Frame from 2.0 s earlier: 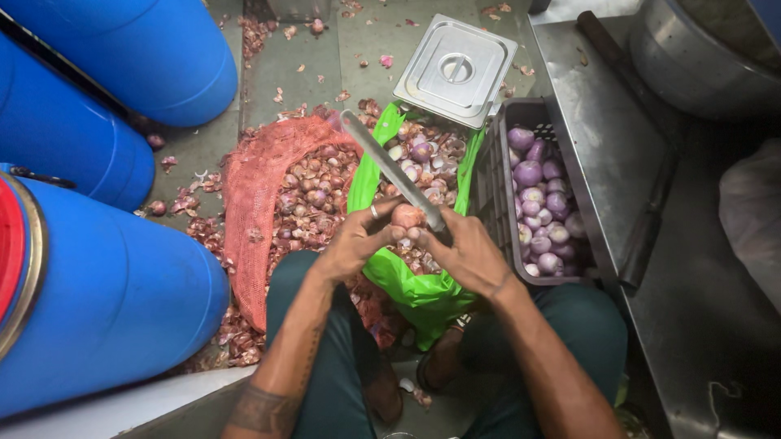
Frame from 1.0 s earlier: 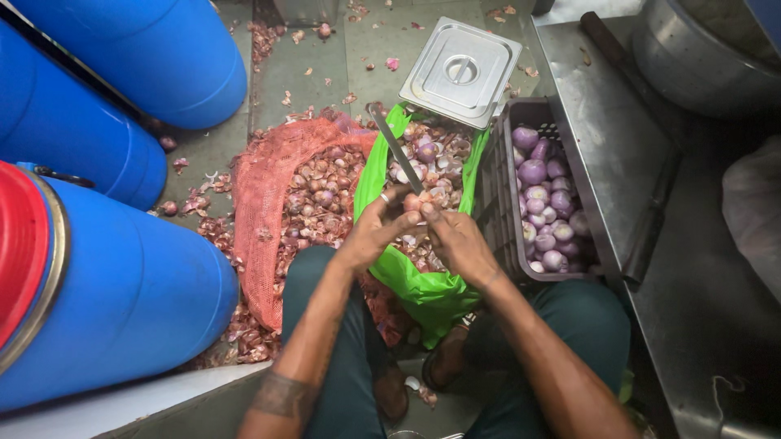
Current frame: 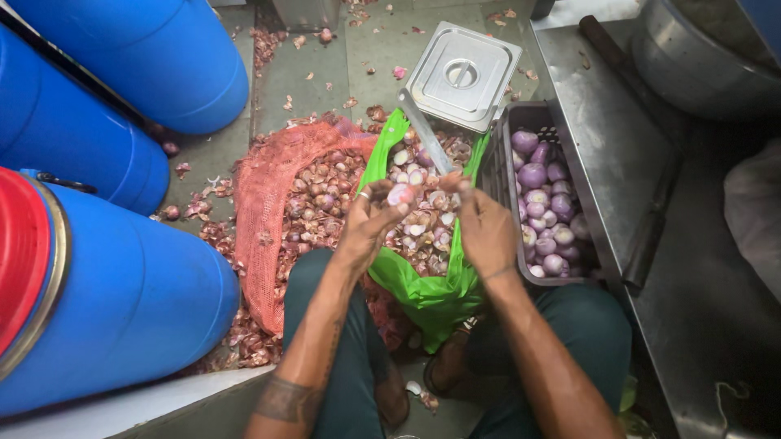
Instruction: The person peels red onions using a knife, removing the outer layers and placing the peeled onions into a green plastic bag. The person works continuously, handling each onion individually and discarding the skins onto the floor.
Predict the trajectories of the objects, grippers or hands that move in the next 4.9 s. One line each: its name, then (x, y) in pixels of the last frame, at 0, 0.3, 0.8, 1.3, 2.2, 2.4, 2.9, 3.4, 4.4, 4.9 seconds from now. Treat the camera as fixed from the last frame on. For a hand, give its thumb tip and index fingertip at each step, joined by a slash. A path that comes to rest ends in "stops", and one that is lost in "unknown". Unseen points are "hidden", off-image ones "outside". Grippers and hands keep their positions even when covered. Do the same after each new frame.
long kitchen knife: (432, 146) (434, 145) (432, 144) (424, 164) (412, 171) (410, 169) (402, 175) (400, 164) (404, 168) (428, 169)
small red onion: (402, 196) (410, 196) (415, 208) (409, 201) (419, 208) (418, 208) (416, 208) (412, 210) (394, 204) (414, 218)
left hand: (398, 201)/(393, 182) (396, 200)/(405, 188) (410, 216)/(411, 188) (392, 202)/(407, 182) (410, 218)/(416, 191) (410, 216)/(417, 190) (413, 214)/(417, 192) (400, 203)/(411, 189) (389, 190)/(403, 193) (410, 202)/(414, 193)
right hand: (457, 187)/(458, 197) (425, 214)/(441, 197) (432, 210)/(434, 204) (428, 219)/(438, 211) (417, 229)/(435, 227) (418, 228)/(434, 229) (421, 224)/(426, 231) (427, 208)/(433, 236) (432, 209)/(436, 225) (426, 222)/(446, 215)

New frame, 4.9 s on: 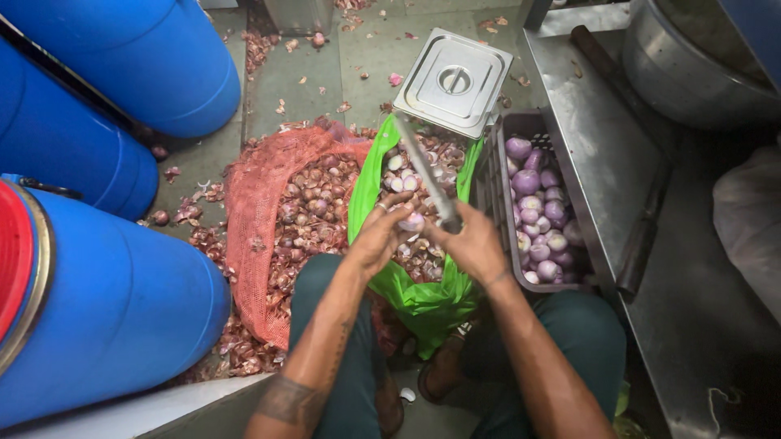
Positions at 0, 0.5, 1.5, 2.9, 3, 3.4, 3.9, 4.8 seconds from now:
long kitchen knife: (426, 173) (446, 151) (400, 180) (462, 139) (456, 142) (446, 147) (429, 159) (428, 163)
small red onion: (411, 222) (415, 228) (413, 213) (424, 205) (426, 205) (424, 210) (424, 218) (419, 216)
left hand: (407, 206)/(412, 197) (430, 226)/(401, 190) (412, 225)/(412, 196) (428, 227)/(417, 192) (427, 225)/(414, 192) (425, 225)/(412, 197) (426, 234)/(416, 210) (421, 223)/(421, 197)
right hand: (424, 227)/(443, 220) (439, 210)/(446, 202) (422, 227)/(443, 221) (442, 214)/(438, 202) (440, 214)/(438, 201) (436, 215)/(431, 201) (427, 227)/(429, 210) (432, 221)/(432, 198)

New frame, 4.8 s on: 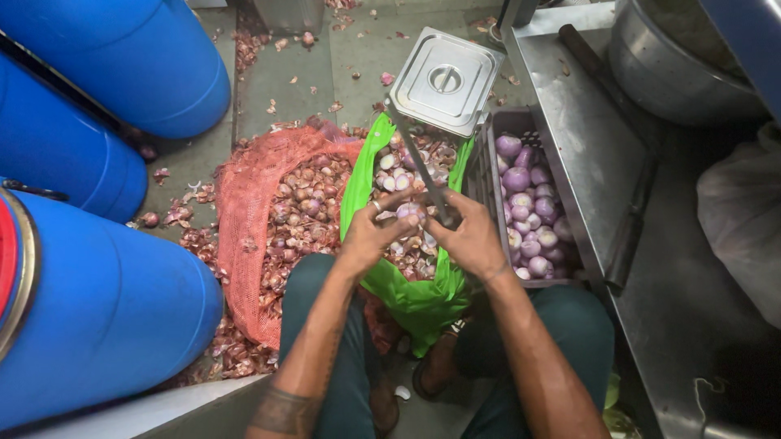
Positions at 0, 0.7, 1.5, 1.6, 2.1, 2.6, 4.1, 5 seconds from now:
long kitchen knife: (419, 162) (424, 155) (424, 158) (421, 169) (530, 156) (494, 171) (458, 206) (410, 175)
small red onion: (410, 215) (409, 213) (389, 212) (404, 218) (520, 216) hidden hidden hidden
left hand: (413, 221)/(412, 196) (411, 217)/(411, 189) (390, 210)/(373, 199) (407, 219)/(382, 197) outside/(505, 379) outside/(555, 428) (318, 224)/(320, 214) (322, 193)/(325, 158)
right hand: (423, 220)/(423, 197) (426, 217)/(426, 198) (421, 212)/(428, 193) (417, 216)/(422, 206) (511, 215)/(531, 197) (482, 214)/(494, 206) (466, 243)/(476, 232) (434, 221)/(428, 223)

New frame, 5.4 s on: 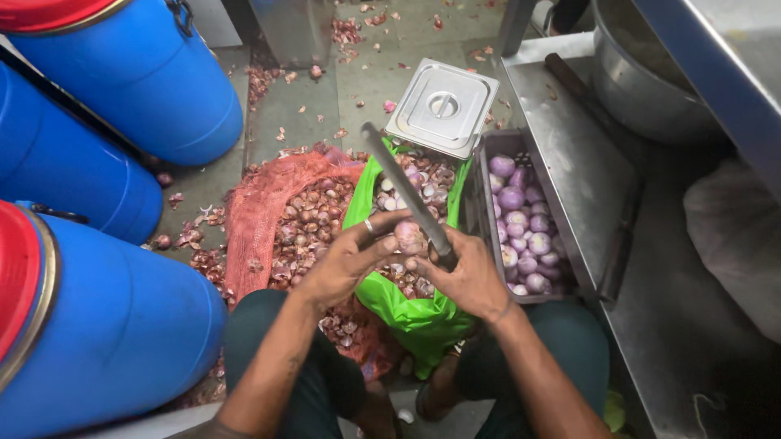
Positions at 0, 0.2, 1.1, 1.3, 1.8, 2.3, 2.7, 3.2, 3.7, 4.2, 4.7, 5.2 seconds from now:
long kitchen knife: (411, 198) (408, 195) (396, 199) (395, 199) (415, 181) (409, 192) (403, 192) (396, 196) (395, 185) (410, 181) (423, 182) (402, 189)
small red onion: (410, 237) (413, 238) (410, 235) (414, 240) (389, 215) (410, 233) (410, 238) (413, 242) (408, 234) (393, 212) (403, 220) (410, 223)
left hand: (396, 240)/(413, 212) (397, 243)/(415, 220) (400, 240)/(410, 216) (405, 245)/(411, 220) (381, 221)/(383, 201) (400, 243)/(413, 214) (401, 249)/(415, 220) (402, 246)/(414, 223) (395, 236)/(410, 217) (382, 222)/(382, 202) (396, 227)/(398, 209) (401, 232)/(405, 213)
right hand: (408, 265)/(419, 243) (407, 262)/(419, 236) (415, 248)/(415, 244) (416, 243)/(416, 249) (438, 221)/(437, 229) (419, 246)/(419, 226) (418, 248)/(419, 229) (416, 244)/(415, 244) (422, 234)/(427, 253) (441, 222)/(438, 235) (432, 225)/(449, 233) (420, 233)/(424, 225)

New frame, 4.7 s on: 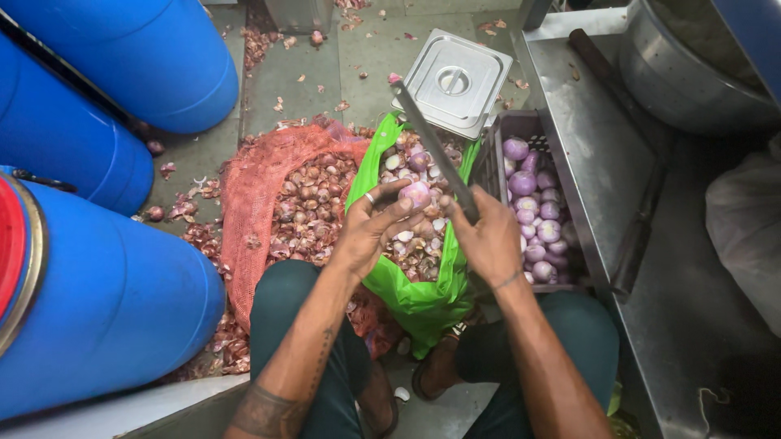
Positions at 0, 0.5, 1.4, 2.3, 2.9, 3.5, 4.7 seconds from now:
long kitchen knife: (438, 155) (417, 161) (432, 156) (427, 161) (436, 151) (421, 169) (413, 174)
small red onion: (415, 195) (421, 199) (406, 197) (413, 202) (403, 189) (421, 210) (420, 204)
left hand: (408, 202)/(409, 183) (413, 207)/(416, 188) (421, 215)/(403, 179) (424, 223)/(414, 183) (396, 192)/(397, 173) (407, 202)/(423, 191) (403, 195)/(415, 184)
right hand: (445, 201)/(462, 211) (435, 209)/(438, 201) (458, 202)/(450, 235) (447, 207)/(451, 240) (463, 195)/(461, 231) (434, 216)/(438, 215) (438, 210)/(452, 244)

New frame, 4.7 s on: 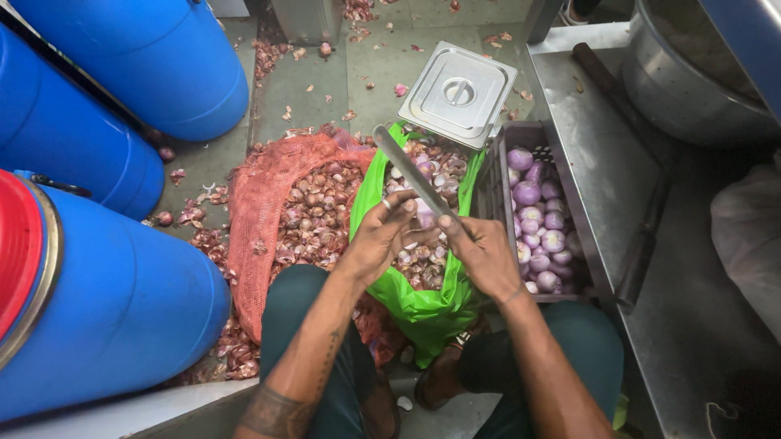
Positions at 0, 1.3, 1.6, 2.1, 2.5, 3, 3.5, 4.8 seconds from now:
long kitchen knife: (420, 184) (474, 151) (457, 167) (549, 163) (492, 181) (460, 199) (438, 213) (449, 172)
small red onion: (426, 213) (433, 221) (399, 194) (524, 220) hidden hidden hidden hidden
small red onion: hidden hidden hidden hidden hidden hidden (282, 242) (404, 217)
left hand: (409, 205)/(421, 194) (430, 237)/(432, 206) (399, 206)/(396, 185) (388, 214)/(373, 175) (299, 246)/(300, 244) (301, 288)/(298, 277) (284, 241)/(276, 230) (403, 221)/(404, 198)
right hand: (444, 220)/(457, 253) (456, 220)/(457, 216) (452, 218)/(463, 216) (514, 218)/(541, 210) (486, 235)/(487, 243) (460, 245)/(474, 245) (446, 254)/(456, 256) (445, 224)/(451, 227)

